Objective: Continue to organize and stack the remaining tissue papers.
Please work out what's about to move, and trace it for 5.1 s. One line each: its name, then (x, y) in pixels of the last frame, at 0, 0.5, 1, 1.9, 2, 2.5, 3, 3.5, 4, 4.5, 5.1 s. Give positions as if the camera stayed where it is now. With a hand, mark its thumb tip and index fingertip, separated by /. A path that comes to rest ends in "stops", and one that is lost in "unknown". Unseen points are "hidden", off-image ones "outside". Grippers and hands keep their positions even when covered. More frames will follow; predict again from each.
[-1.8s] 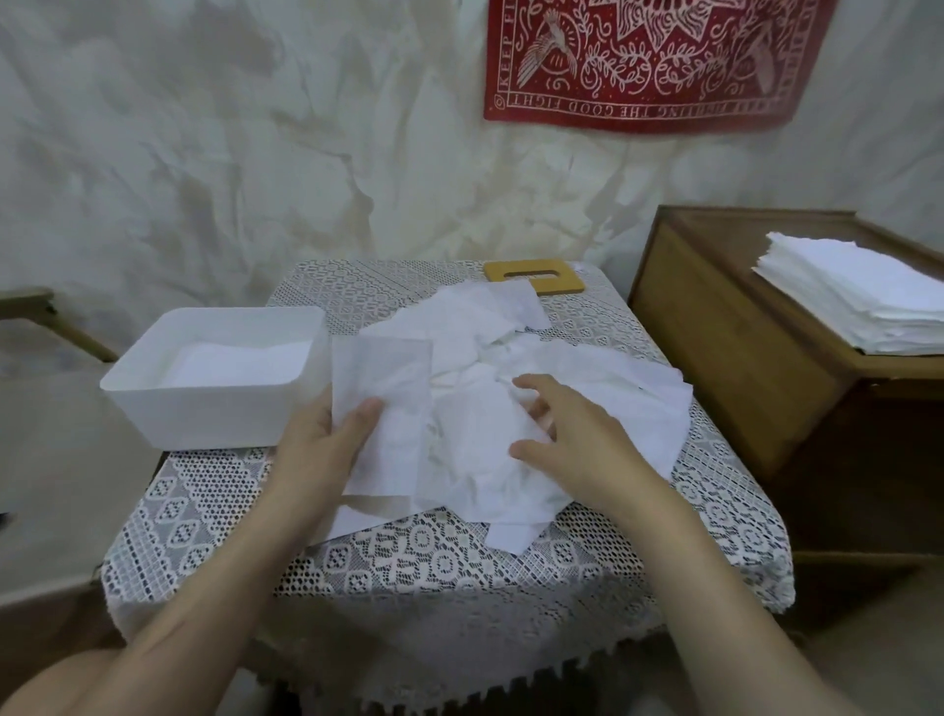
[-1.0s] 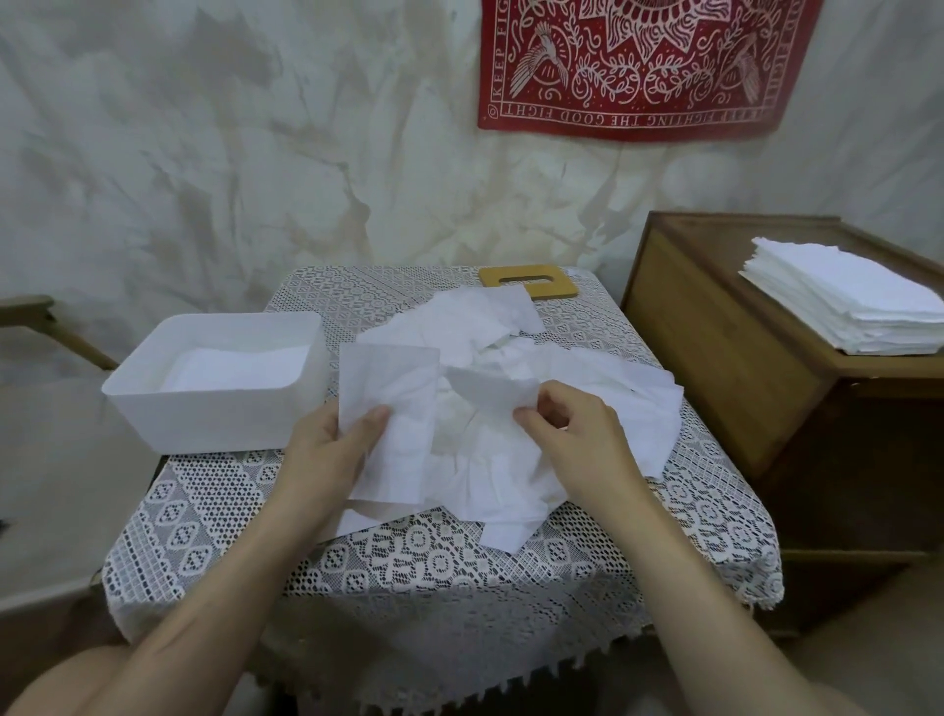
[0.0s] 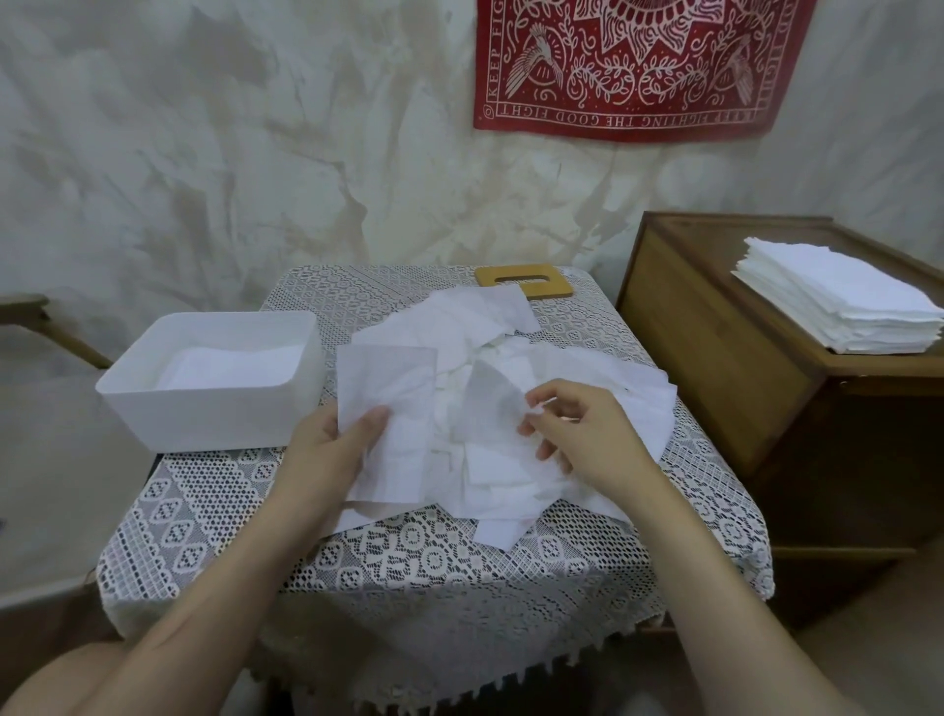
stack of white tissues: (386, 424) (388, 426) (394, 429) (392, 430) (393, 432) (399, 436) (397, 435) (392, 434) (408, 443) (410, 440) (409, 448)
white folded tissue: (501, 421) (504, 449) (514, 418) (511, 419) (512, 420) (523, 415) (529, 420) (469, 418) (427, 442) (419, 441) (418, 448)
left hand: (379, 406)/(389, 402) (381, 406)/(391, 400) (388, 409)/(396, 404) (381, 408)/(395, 400) (383, 410)/(397, 404) (388, 413)/(403, 407) (390, 412)/(404, 406) (386, 403)/(401, 397) (387, 408)/(401, 403) (378, 393)/(414, 403) (397, 412)/(415, 416)
right hand: (534, 411)/(523, 410) (517, 423)/(531, 417) (526, 389)/(556, 413) (541, 377)/(532, 358) (541, 374)/(532, 360) (557, 363)/(545, 362) (540, 362)/(562, 388) (483, 369)/(476, 367) (428, 416)/(442, 413) (439, 410)/(443, 423) (429, 417)/(456, 445)

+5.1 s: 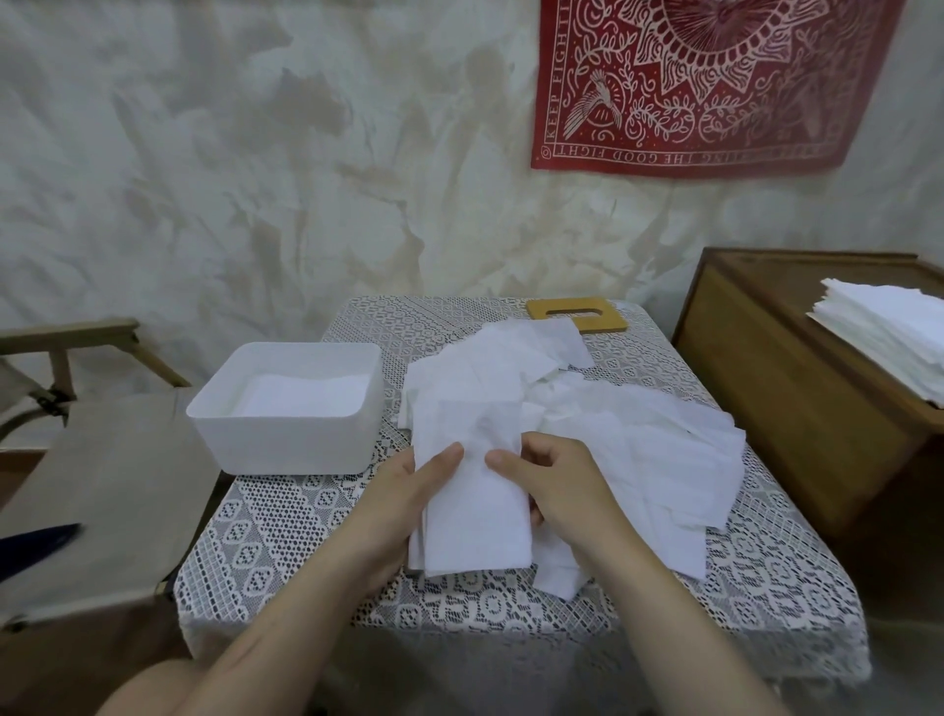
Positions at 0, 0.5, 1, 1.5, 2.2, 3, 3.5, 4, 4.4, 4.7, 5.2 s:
stack of white tissues: (469, 484) (466, 485) (470, 491) (458, 479) (443, 474) (456, 475) (454, 476) (457, 476) (468, 474) (469, 475) (460, 471)
white folded tissue: hidden hidden hidden (557, 480) (610, 461) (629, 488) (608, 455) (487, 460) (475, 471) hidden hidden
left hand: (458, 447)/(474, 452) (454, 445)/(468, 447) (459, 453)/(473, 455) (447, 446)/(455, 449) (430, 441)/(437, 442) (445, 442)/(453, 447) (441, 441)/(449, 443) (444, 434)/(460, 434) (454, 448)/(460, 441) (466, 458)/(465, 445) (457, 455)/(456, 444)
right hand: (489, 455)/(516, 484) (481, 449)/(509, 438) (501, 437)/(509, 458) (560, 437)/(557, 450) (629, 418)/(624, 411) (637, 456)/(653, 468) (625, 430)/(617, 447) (505, 435)/(512, 422) (499, 441)/(513, 429) (508, 457)/(508, 445) (516, 450)/(512, 444)

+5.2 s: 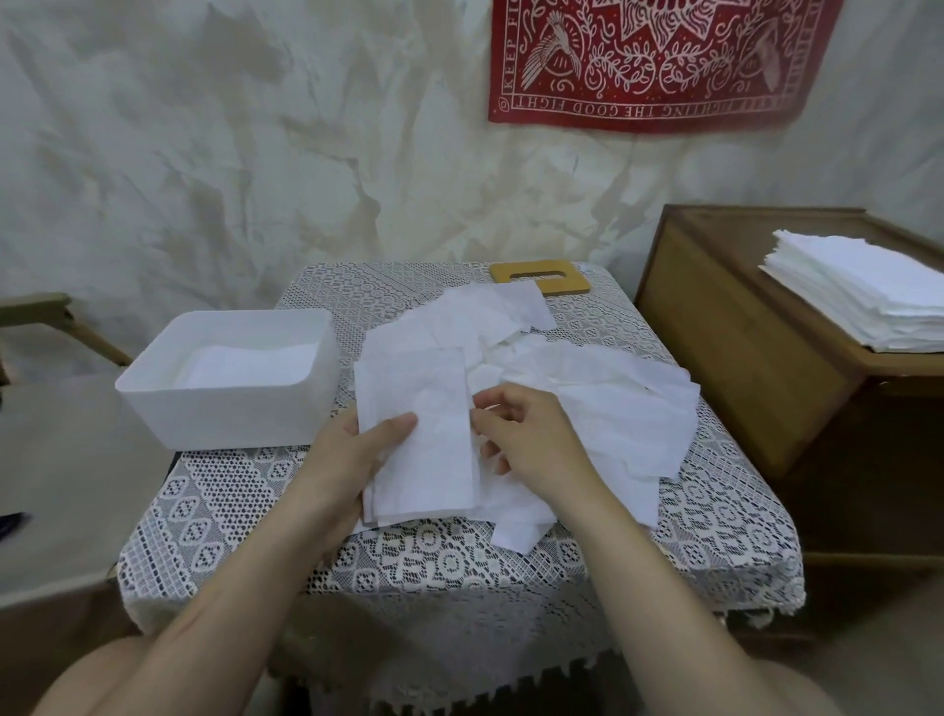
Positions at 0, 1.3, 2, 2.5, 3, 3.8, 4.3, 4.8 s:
stack of white tissues: (417, 435) (421, 442) (420, 443) (434, 433) (407, 432) (394, 430) (404, 432) (405, 432)
white folded tissue: hidden (543, 419) (449, 426) (442, 430) hidden hidden hidden hidden
white folded tissue: hidden hidden hidden hidden (525, 448) (531, 415) (547, 441) (553, 451)
left hand: (413, 419)/(413, 409) (410, 409)/(420, 408) (389, 392)/(417, 395) (416, 414)/(423, 404) (393, 413)/(399, 416) (377, 409)/(382, 408) (390, 413)/(396, 415) (391, 411)/(398, 413)
right hand: (473, 412)/(469, 406) (542, 411)/(558, 433) (467, 405)/(465, 407) (450, 408)/(454, 418) (545, 424)/(545, 431) (554, 376)/(550, 382) (580, 388)/(579, 389) (571, 416)/(570, 418)

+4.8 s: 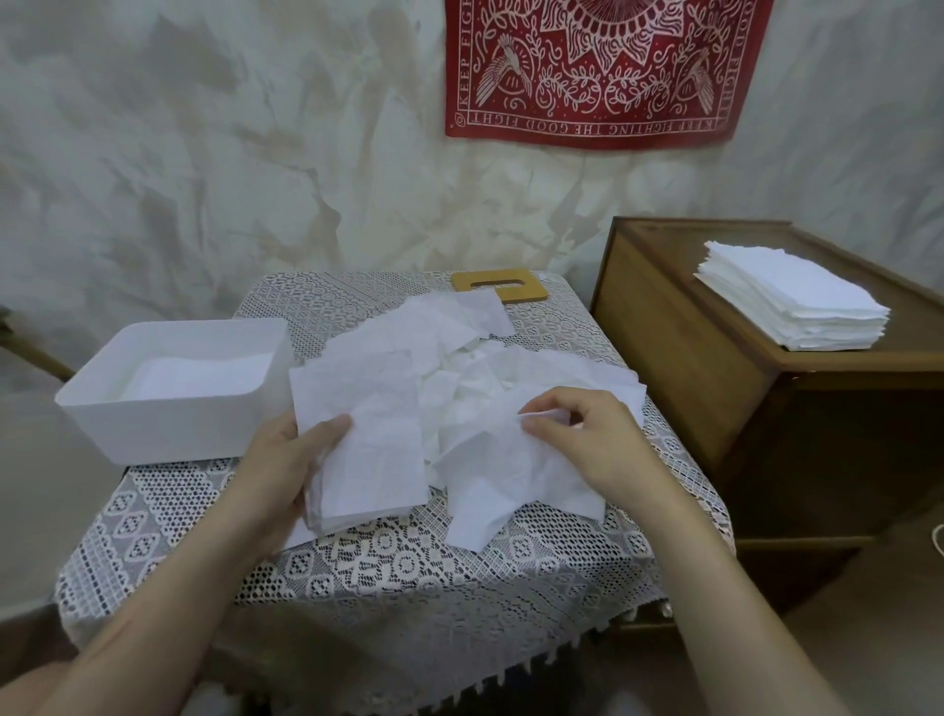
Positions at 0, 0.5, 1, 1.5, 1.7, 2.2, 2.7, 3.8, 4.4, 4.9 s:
stack of white tissues: (361, 438) (350, 431) (357, 439) (373, 442) (376, 452) (380, 452) (386, 449) (341, 442) (342, 445) (359, 443)
white folded tissue: (504, 452) (478, 419) (496, 463) (478, 394) (416, 438) (409, 441) (398, 445) hidden hidden hidden
white folded tissue: hidden hidden hidden hidden hidden hidden hidden (444, 422) (470, 433) (473, 442)
left hand: (347, 418)/(355, 420) (333, 411)/(345, 410) (343, 418)/(354, 421) (351, 417)/(358, 413) (361, 425)/(375, 417) (362, 423)/(378, 412) (377, 432)/(376, 415) (333, 427)/(335, 409) (339, 430)/(339, 417) (351, 433)/(354, 417)
right hand: (522, 418)/(520, 419) (509, 377)/(507, 380) (484, 407)/(495, 424) (485, 365)/(477, 358) (427, 404)/(428, 402) (409, 411)/(420, 423) (410, 417)/(428, 416) (441, 400)/(448, 411) (503, 431)/(525, 450) (489, 415)/(498, 429)

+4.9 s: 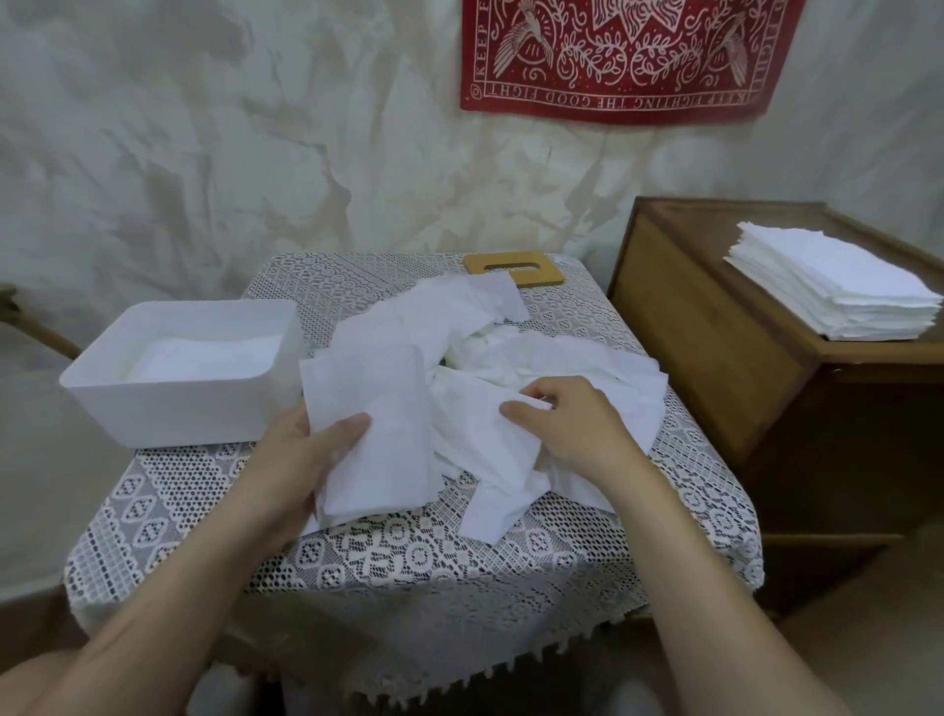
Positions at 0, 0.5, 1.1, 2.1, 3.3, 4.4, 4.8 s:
stack of white tissues: (370, 430) (363, 428) (357, 429) (370, 430) (397, 439) (404, 431) (413, 430)
white folded tissue: (488, 431) (505, 444) (509, 441) (526, 404) (416, 427) hidden hidden
left hand: (362, 420)/(365, 402) (356, 416)/(360, 402) (353, 417)/(358, 401) (358, 416)/(360, 397) (389, 419)/(390, 401) (385, 416)/(386, 399) (388, 444)/(379, 408)
right hand: (505, 404)/(514, 418) (542, 429)/(557, 455) (532, 399)/(525, 402) (527, 389)/(522, 392) (427, 400)/(426, 405) (425, 403)/(420, 405) (431, 413)/(428, 398)

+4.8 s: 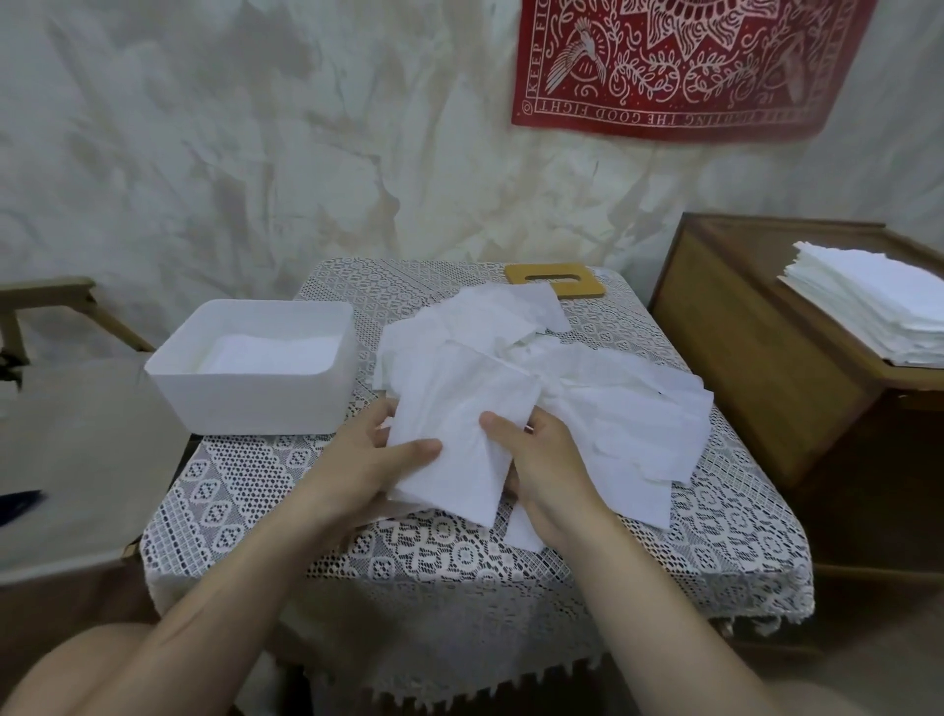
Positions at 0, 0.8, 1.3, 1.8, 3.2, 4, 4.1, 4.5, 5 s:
stack of white tissues: (462, 433) (428, 422) (425, 415) (433, 425) (463, 401) (440, 422) stops
left hand: (438, 444)/(429, 410) (375, 411)/(379, 393) (387, 403)/(382, 376) (405, 413)/(398, 388) (441, 372)/(445, 379) (406, 362)/(417, 369) (404, 357)/(412, 376) (416, 359)/(420, 366) (431, 386)/(429, 369)
right hand: (479, 417)/(476, 403) (475, 419)/(474, 397) (467, 416)/(462, 386) (467, 431)/(462, 403) (481, 364)/(490, 340) (487, 363)/(471, 356) (487, 357)/(463, 366) (456, 374)/(446, 374) (458, 384)/(457, 374)

